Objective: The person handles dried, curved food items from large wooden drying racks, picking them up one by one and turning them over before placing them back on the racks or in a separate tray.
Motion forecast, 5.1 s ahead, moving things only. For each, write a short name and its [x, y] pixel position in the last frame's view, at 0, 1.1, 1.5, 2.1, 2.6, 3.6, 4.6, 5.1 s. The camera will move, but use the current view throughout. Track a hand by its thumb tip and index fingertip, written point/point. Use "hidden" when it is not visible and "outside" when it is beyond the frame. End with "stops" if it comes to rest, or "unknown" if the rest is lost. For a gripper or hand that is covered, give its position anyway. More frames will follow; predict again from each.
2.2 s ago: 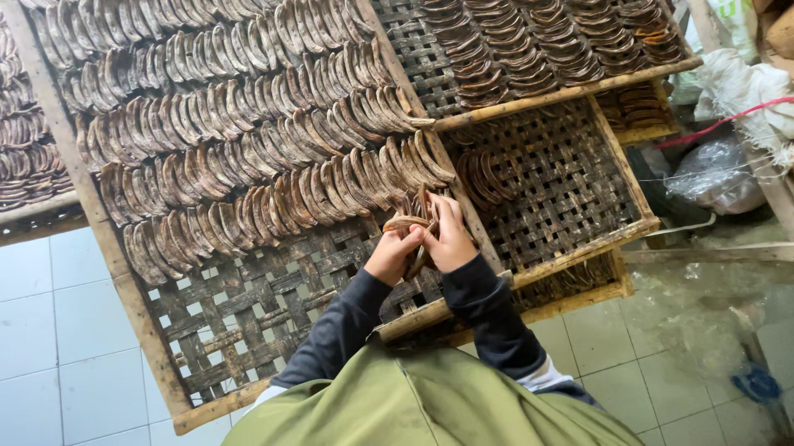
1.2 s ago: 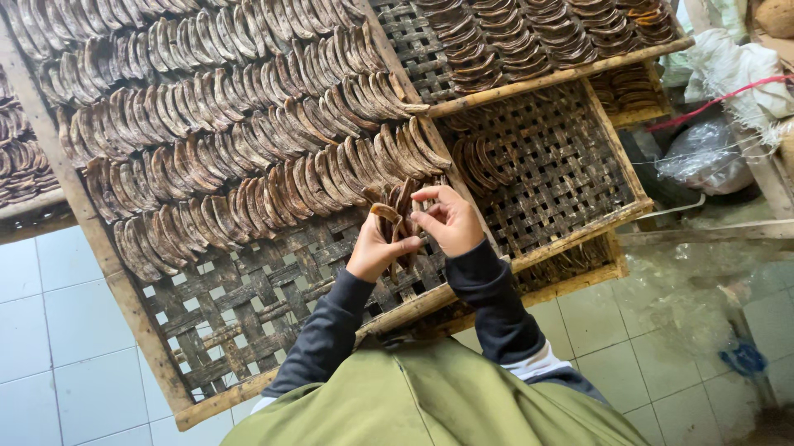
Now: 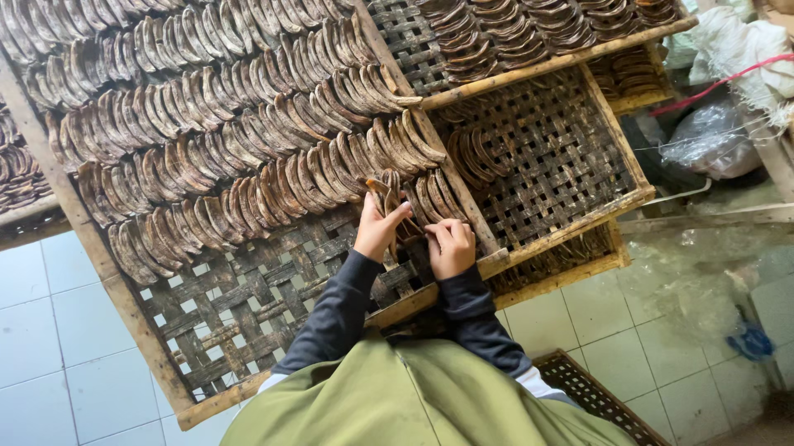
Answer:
bunch of dried banana slices: [388, 206] [352, 218] [367, 211] [380, 198] [397, 213] [373, 205] [344, 210] [327, 211]
curved dried banana slice: hidden hidden hidden hidden [417, 203] [396, 223] hidden hidden
curved dried banana slice: hidden hidden hidden hidden hidden hidden [402, 207] [386, 216]
left hand: [405, 206]/[391, 189] [360, 212]/[354, 195] [375, 210]/[366, 198] [393, 205]/[382, 193] [414, 238]/[407, 208] [388, 209]/[372, 202] [353, 200]/[353, 190] [346, 206]/[338, 199]
right hand: [428, 234]/[428, 227] [435, 225]/[450, 225] [420, 231]/[420, 225] [416, 242]/[422, 235] [427, 208]/[433, 182] [410, 254]/[403, 244] [425, 207]/[425, 201] [402, 234]/[405, 233]

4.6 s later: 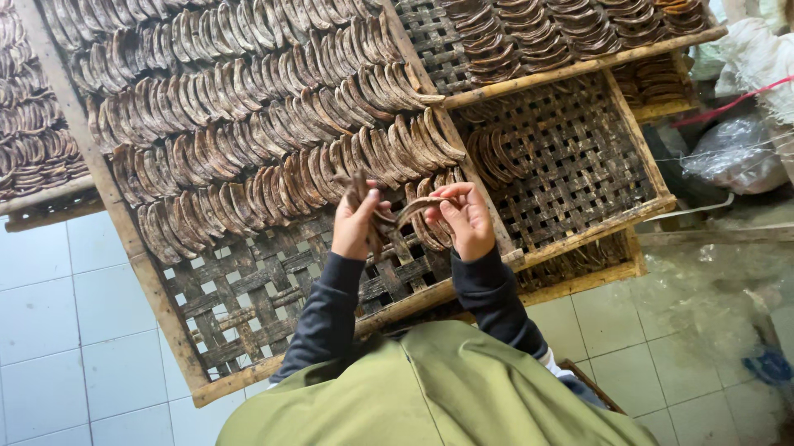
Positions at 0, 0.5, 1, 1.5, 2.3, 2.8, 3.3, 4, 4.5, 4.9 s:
bunch of dried banana slices: [363, 204] [346, 205] [383, 204] [390, 212] [380, 188] [379, 201] [372, 216] [366, 197] [370, 196] [370, 227]
curved dried banana slice: [421, 203] [405, 211] [410, 216] hidden hidden hidden hidden hidden hidden hidden
curved dried banana slice: hidden hidden hidden [413, 208] [397, 222] [399, 219] hidden hidden hidden hidden
curved dried banana slice: hidden hidden hidden hidden hidden hidden [404, 224] [386, 225] [388, 227] hidden
left hand: [373, 194]/[373, 185] [365, 201]/[358, 193] [395, 211]/[383, 207] [400, 223]/[404, 207] [392, 198]/[374, 185] [391, 199]/[392, 191] [377, 207]/[387, 198] [373, 201]/[360, 187] [382, 197]/[365, 187] [384, 224]/[389, 213]
right hand: [443, 204]/[443, 198] [419, 230]/[422, 228] [418, 254]/[415, 243] [414, 206]/[416, 199] [403, 251]/[408, 239] [407, 231]/[420, 218] [417, 212]/[416, 211] [397, 250]/[401, 237] [391, 254]/[406, 242] [403, 211]/[404, 196]

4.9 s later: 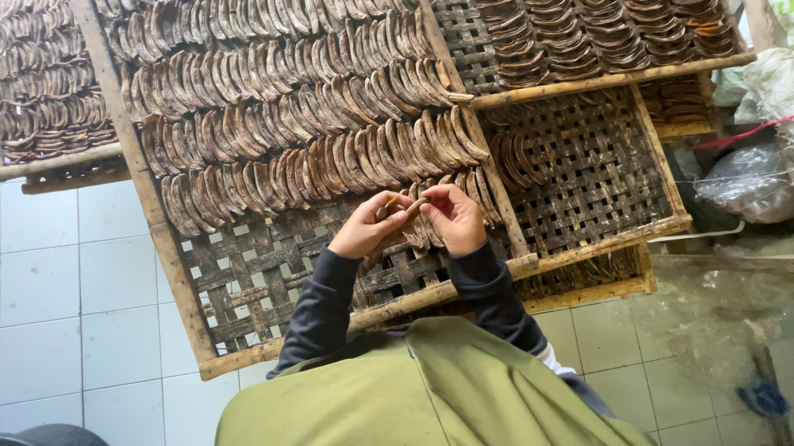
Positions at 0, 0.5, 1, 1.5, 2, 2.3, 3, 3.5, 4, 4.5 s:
bunch of dried banana slices: [387, 218] [367, 198] [381, 194] [375, 209] hidden hidden hidden hidden hidden hidden
curved dried banana slice: [414, 207] [394, 223] [395, 226] hidden hidden hidden hidden hidden hidden hidden
curved dried banana slice: hidden hidden hidden hidden [389, 202] [377, 214] [369, 218] [367, 221] stops
curved dried banana slice: hidden hidden hidden hidden [352, 245] [348, 238] [341, 234] [337, 231] [357, 212] [353, 212]
left hand: [402, 216]/[407, 206] [384, 192]/[373, 184] [393, 196]/[381, 184] [358, 184]/[377, 172] [361, 206]/[363, 196] [369, 235]/[360, 230] [384, 243]/[371, 237] [314, 216]/[311, 201] [360, 236]/[343, 225] [367, 240]/[352, 230]
right hand: [423, 205]/[425, 190] [407, 247]/[413, 241] [401, 256]/[407, 252] [393, 238]/[410, 206] [405, 211]/[406, 193] [392, 201]/[382, 194] [372, 200]/[368, 196] [355, 262]/[351, 233] [362, 186]/[357, 181] [419, 158]/[416, 153]

